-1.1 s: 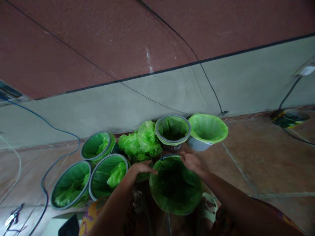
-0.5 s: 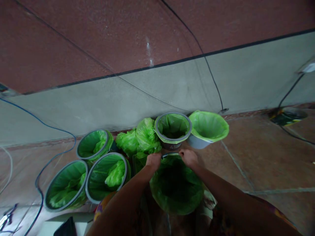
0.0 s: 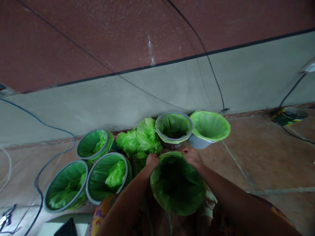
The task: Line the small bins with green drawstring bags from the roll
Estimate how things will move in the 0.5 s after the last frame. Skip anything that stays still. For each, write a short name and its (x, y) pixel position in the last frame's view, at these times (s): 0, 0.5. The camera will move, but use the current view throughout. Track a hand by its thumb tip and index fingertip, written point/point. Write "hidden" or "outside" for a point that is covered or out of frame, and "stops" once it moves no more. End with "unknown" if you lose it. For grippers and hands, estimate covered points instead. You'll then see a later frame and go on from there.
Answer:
left hand: (157, 159)/(159, 160) (159, 154)/(160, 151)

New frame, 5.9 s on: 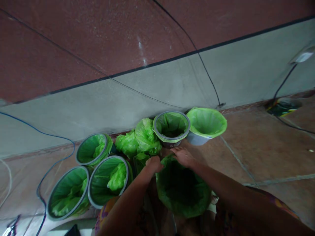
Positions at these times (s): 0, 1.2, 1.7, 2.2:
green drawstring bag: (183, 186) (176, 177) (177, 176) (183, 183)
small dark round bin: (183, 187) (176, 179) (177, 178) (183, 184)
left hand: (164, 167)/(159, 162) (165, 150)/(166, 147) (163, 156)/(163, 151) (164, 148)/(165, 153)

